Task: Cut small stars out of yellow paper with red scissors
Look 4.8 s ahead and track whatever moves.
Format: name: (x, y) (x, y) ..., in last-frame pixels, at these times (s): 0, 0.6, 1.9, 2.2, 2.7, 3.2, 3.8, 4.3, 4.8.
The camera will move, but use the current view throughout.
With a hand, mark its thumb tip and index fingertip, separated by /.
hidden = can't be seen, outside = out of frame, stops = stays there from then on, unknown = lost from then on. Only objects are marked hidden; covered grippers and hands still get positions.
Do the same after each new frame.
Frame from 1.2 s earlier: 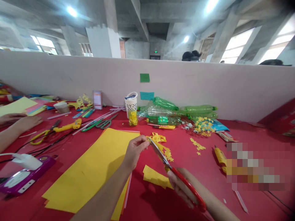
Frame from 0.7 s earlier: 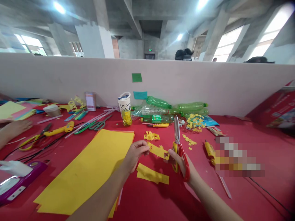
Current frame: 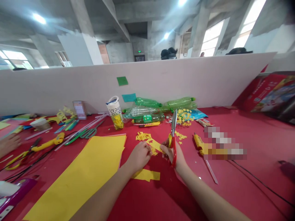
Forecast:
red-handled scissors: (173, 141) (163, 146) (153, 165) (153, 164) (153, 164) stops
small yellow paper strip with star cutouts: (156, 145) (145, 155) (124, 144) (124, 143) (124, 143) (123, 143) (122, 143) (122, 143) (123, 145)
left hand: (151, 152)/(151, 154) (149, 157)/(146, 163) (129, 143)/(130, 149) (130, 144)/(131, 147) (129, 144)/(129, 147) (128, 143)/(128, 147) (128, 143)/(127, 148) (127, 143)/(128, 147) (128, 143)/(129, 150)
right hand: (160, 145)/(165, 145) (154, 155)/(156, 153) (145, 170)/(154, 176) (147, 169)/(153, 176) (145, 168)/(153, 177) (146, 167)/(153, 176) (146, 167)/(154, 175) (145, 167)/(154, 177) (143, 167)/(152, 178)

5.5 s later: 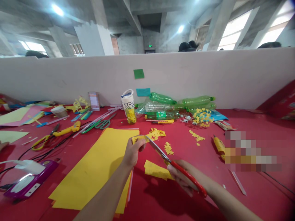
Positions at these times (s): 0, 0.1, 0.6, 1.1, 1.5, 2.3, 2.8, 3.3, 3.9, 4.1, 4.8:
small yellow paper strip with star cutouts: (140, 139) (140, 139) (144, 139) (145, 139) (145, 139) (141, 133) (141, 127) (143, 129) stops
left hand: (145, 139)/(142, 148) (145, 139)/(142, 148) (148, 138)/(149, 146) (149, 138)/(150, 149) (149, 139)/(151, 148) (143, 136)/(144, 142) (145, 135)/(145, 139) (144, 137)/(143, 143) stops
right hand: (167, 166)/(178, 180) (166, 168)/(178, 180) (165, 165)/(174, 179) (166, 164)/(172, 179) (164, 164)/(171, 179) (164, 164)/(175, 177) stops

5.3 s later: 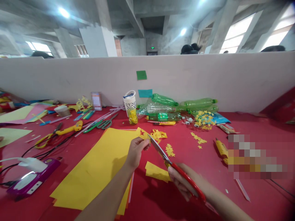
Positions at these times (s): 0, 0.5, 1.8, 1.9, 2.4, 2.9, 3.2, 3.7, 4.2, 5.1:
small yellow paper strip with star cutouts: (143, 134) (143, 134) (146, 130) (147, 130) (149, 130) (153, 132) (153, 132) (152, 133) (152, 134) (150, 131)

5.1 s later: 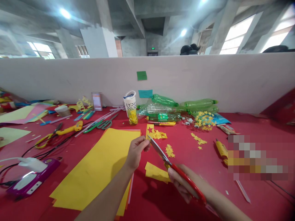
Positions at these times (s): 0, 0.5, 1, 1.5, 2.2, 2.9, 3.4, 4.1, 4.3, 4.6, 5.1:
left hand: (148, 140)/(148, 148) (149, 140)/(148, 149) (148, 140)/(148, 147) (146, 138)/(145, 141) (147, 138)/(147, 143) (147, 138)/(146, 143) (147, 138)/(146, 142) (146, 139)/(145, 142) (146, 138)/(146, 143) (147, 139)/(146, 144) (148, 139)/(148, 145)

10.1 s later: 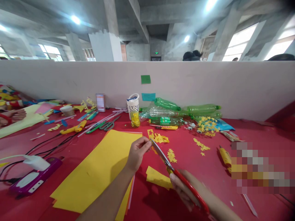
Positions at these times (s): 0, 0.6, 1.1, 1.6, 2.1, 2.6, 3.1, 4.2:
red-handled scissors: (176, 173) (176, 173) (176, 172) (184, 158) (182, 162) (187, 153) (192, 151) (173, 169)
small yellow paper strip with star cutouts: (151, 136) (153, 136) (152, 137) (162, 152) (172, 159) (160, 154) (159, 140) (159, 140)
left hand: (151, 142)/(151, 148) (151, 142)/(150, 148) (151, 141)/(151, 147) (163, 154)/(163, 157) (173, 167)/(172, 170) (159, 151)/(161, 153) (166, 161)/(165, 159) (168, 176)/(169, 175)
right hand: (166, 176)/(177, 188) (167, 173)/(176, 187) (165, 175)/(175, 187) (172, 163)/(177, 166) (175, 166)/(176, 167) (179, 155)/(186, 159) (183, 151)/(189, 157) (171, 175)/(178, 177)

